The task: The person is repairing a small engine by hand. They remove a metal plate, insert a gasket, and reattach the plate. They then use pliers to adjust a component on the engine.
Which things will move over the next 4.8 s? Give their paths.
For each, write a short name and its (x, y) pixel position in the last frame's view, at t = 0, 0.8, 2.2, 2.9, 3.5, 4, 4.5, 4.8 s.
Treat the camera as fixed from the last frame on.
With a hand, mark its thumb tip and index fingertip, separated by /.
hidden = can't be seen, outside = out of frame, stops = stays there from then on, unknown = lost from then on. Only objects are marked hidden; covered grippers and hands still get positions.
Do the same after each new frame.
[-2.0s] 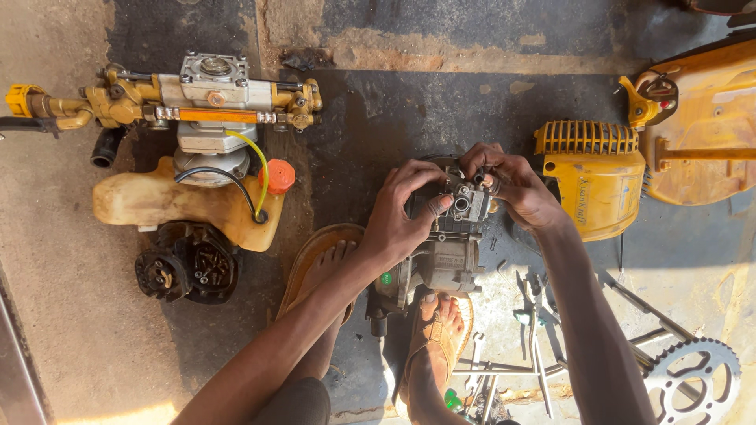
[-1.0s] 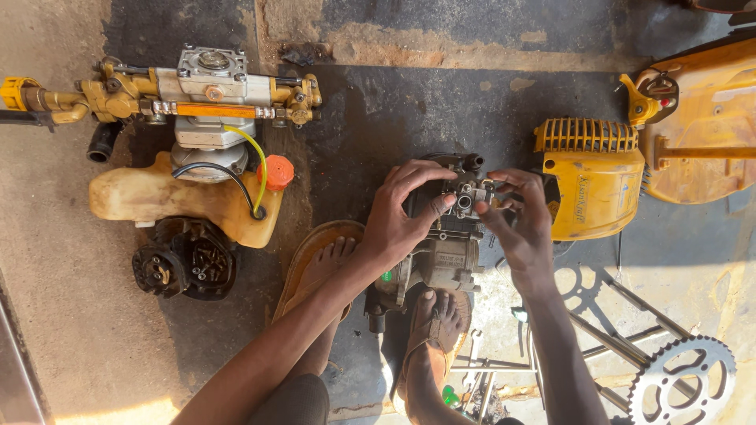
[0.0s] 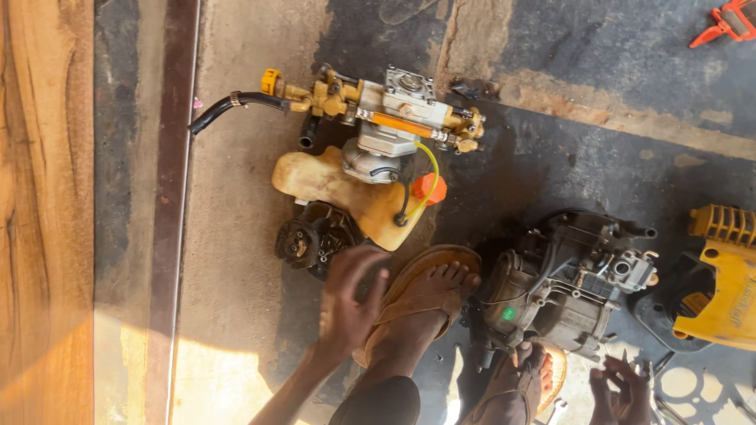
black round air filter housing: (298, 244) (374, 290) (619, 278) (619, 281) (616, 278) stops
left hand: (383, 269)/(385, 255) (412, 323)/(385, 258) (598, 266)/(617, 237) (589, 308)/(623, 238) (589, 299)/(606, 233) (593, 309)/(604, 229) (584, 323)/(602, 233) (606, 334)/(603, 229)
right hand: (594, 370)/(611, 364) (594, 377)/(601, 356) (611, 315)/(643, 281) (602, 313)/(643, 288) (606, 312)/(643, 283) (608, 314)/(642, 283) (609, 311)/(646, 278) (604, 312)/(641, 282)

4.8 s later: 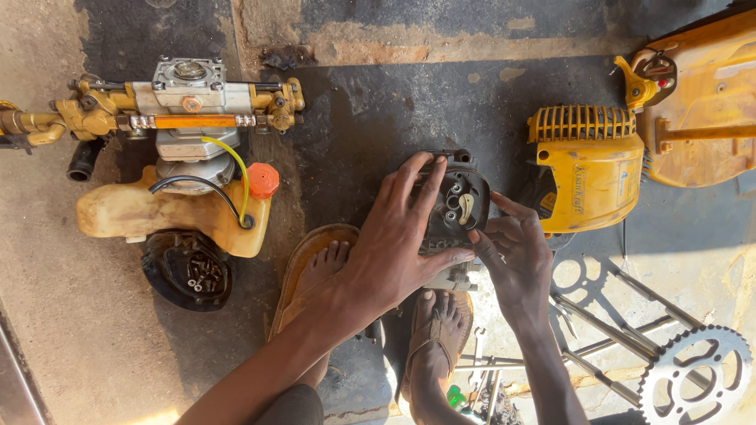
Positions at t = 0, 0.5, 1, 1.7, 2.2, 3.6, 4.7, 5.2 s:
right hand: (471, 238)/(495, 199) (470, 172)/(446, 161) (479, 172)/(459, 167) (476, 171)/(456, 163) (479, 178)/(460, 175) (482, 177)/(461, 179) (473, 171)/(465, 168) (475, 169)/(462, 170)

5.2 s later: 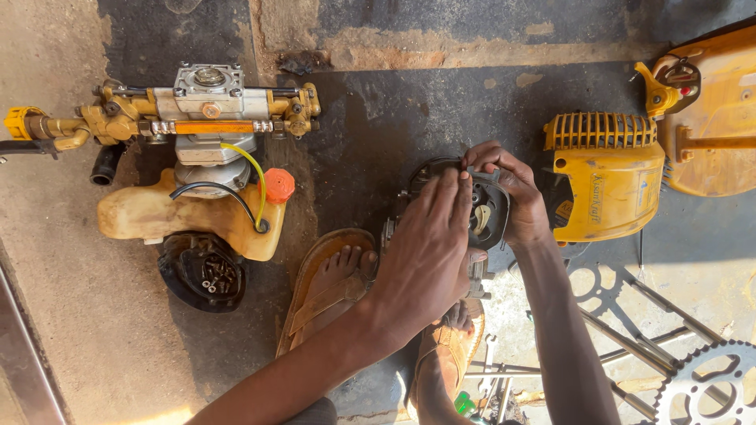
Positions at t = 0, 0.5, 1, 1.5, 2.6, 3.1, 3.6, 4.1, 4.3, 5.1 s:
black round air filter housing: (482, 214) (486, 213) (482, 214) (486, 219) (472, 213) (473, 212) (476, 213) (474, 213) (475, 213) (449, 217)
left hand: (480, 252)/(458, 176) (459, 241)/(469, 177) (454, 239)/(471, 175) (458, 240)/(473, 181) (443, 225)/(444, 187) (446, 214)/(444, 190) (445, 220)/(441, 192) (447, 216)/(453, 183) (463, 181)/(481, 172) (466, 193)/(465, 186)
right hand: (491, 176)/(477, 175) (472, 185)/(472, 170) (474, 201)/(469, 177) (481, 203)/(470, 180) (496, 222)/(509, 190) (492, 220)/(508, 192) (504, 218)/(511, 189) (503, 218)/(510, 188) (501, 218)/(507, 189) (445, 260)/(478, 214)

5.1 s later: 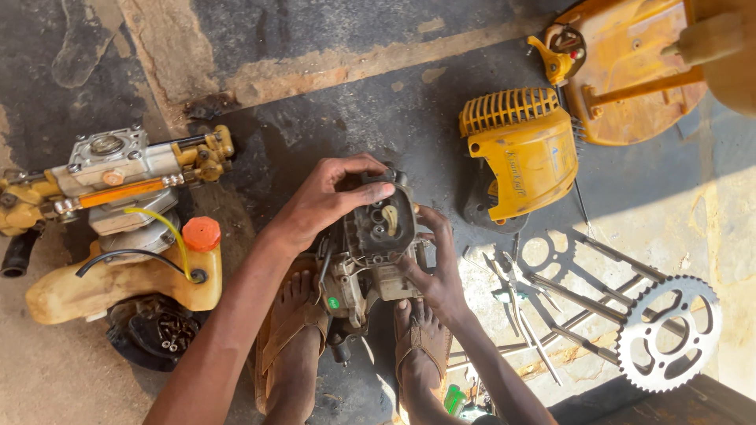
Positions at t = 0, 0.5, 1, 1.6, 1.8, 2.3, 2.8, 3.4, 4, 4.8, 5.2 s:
black round air filter housing: (382, 221) (381, 224) (371, 299) (384, 424) outside outside (460, 404) (458, 371) (450, 365) (467, 383) (468, 377)
small grey engine block: (372, 266) (381, 265) (375, 304) (359, 346) (357, 345) (374, 359) (391, 346) (378, 332) (367, 333) (359, 324) (359, 323)
small silver carburetor: hidden hidden hidden (398, 392) (413, 395) (438, 416) (470, 369) hidden hidden hidden hidden
left hand: (389, 195)/(392, 188) (389, 204)/(389, 194) (383, 306)/(384, 274) outside/(369, 338) outside/(377, 292) outside/(417, 335) (421, 400)/(425, 310) (422, 374)/(416, 288) (422, 368)/(415, 280) (460, 358)/(445, 369) (452, 354)/(436, 369)
right hand: (393, 262)/(418, 210) (386, 254)/(393, 189) (379, 298)/(387, 242) (391, 380)/(389, 342) (404, 391)/(401, 351) (432, 407)/(432, 383) (476, 357)/(448, 317) (480, 342)/(444, 315) (489, 392)/(462, 338) (495, 371)/(491, 354) (504, 373)/(483, 357)

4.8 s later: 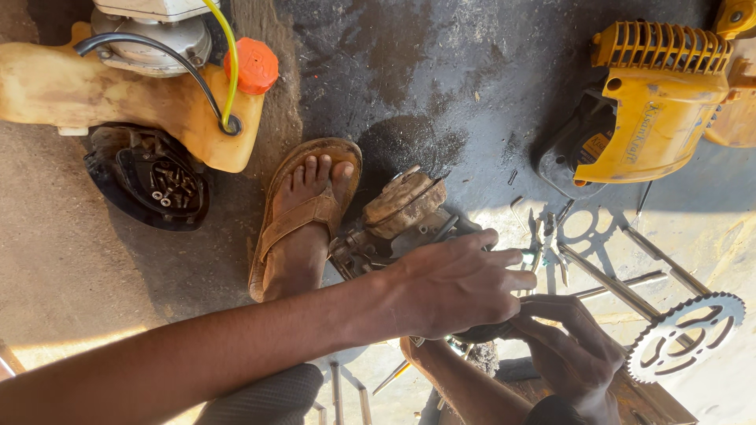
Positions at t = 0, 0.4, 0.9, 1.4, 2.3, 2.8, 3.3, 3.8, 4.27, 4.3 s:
black round air filter housing: (484, 328) (487, 324) (476, 320) (476, 315) (469, 311) (467, 299) (463, 299) (440, 280) (419, 268) (419, 265)
small grey engine block: (408, 242) (407, 239) (402, 237) (404, 235) (399, 240) (400, 237) (398, 236) (402, 246) (381, 235) (380, 232)
small silver carburetor: hidden hidden hidden hidden hidden hidden hidden (438, 238) (413, 219) (414, 217)
left hand: (488, 304)/(468, 310) (483, 298)/(462, 308) (460, 293)/(461, 304) (474, 293)/(478, 290) (468, 305)/(478, 283) (462, 292)/(469, 279) (456, 298)/(462, 285) (397, 271)/(414, 242) (376, 254)/(382, 199) (375, 254)/(380, 200)
right hand: (510, 324)/(518, 309) (517, 328)/(509, 309) (508, 325)/(499, 306) (473, 333)/(522, 310) (479, 318)/(506, 304) (477, 306)/(489, 293) (473, 304)/(483, 291) (435, 295)/(463, 268) (426, 288)/(441, 244) (426, 287)/(439, 244)

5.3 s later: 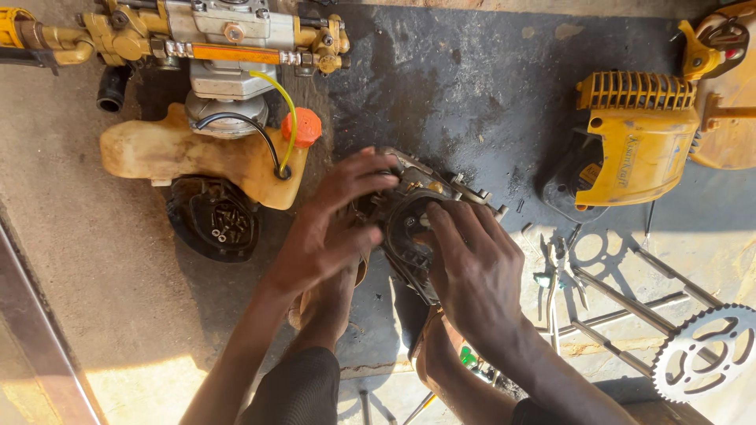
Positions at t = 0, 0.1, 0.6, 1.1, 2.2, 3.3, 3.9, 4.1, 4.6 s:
black round air filter housing: (416, 230) (412, 244) (415, 238) (410, 235) (422, 212) (424, 241) stops
small grey engine block: (419, 224) (421, 228) (416, 231) (415, 237) (427, 238) (433, 244) (433, 244) (433, 244) (429, 179)
left hand: (388, 237)/(397, 179) (410, 274)/(429, 203) (416, 256)/(438, 184) (409, 241)/(437, 173) (417, 214)/(438, 143) (216, 315)/(208, 292) (131, 422)/(113, 400) outside outside
right hand: (429, 236)/(430, 208) (432, 239)/(429, 206) (440, 234)/(427, 202) (438, 218)/(422, 187) (446, 186)/(436, 160) (556, 289)/(527, 229) outside/(706, 229) outside (456, 221)/(464, 167)

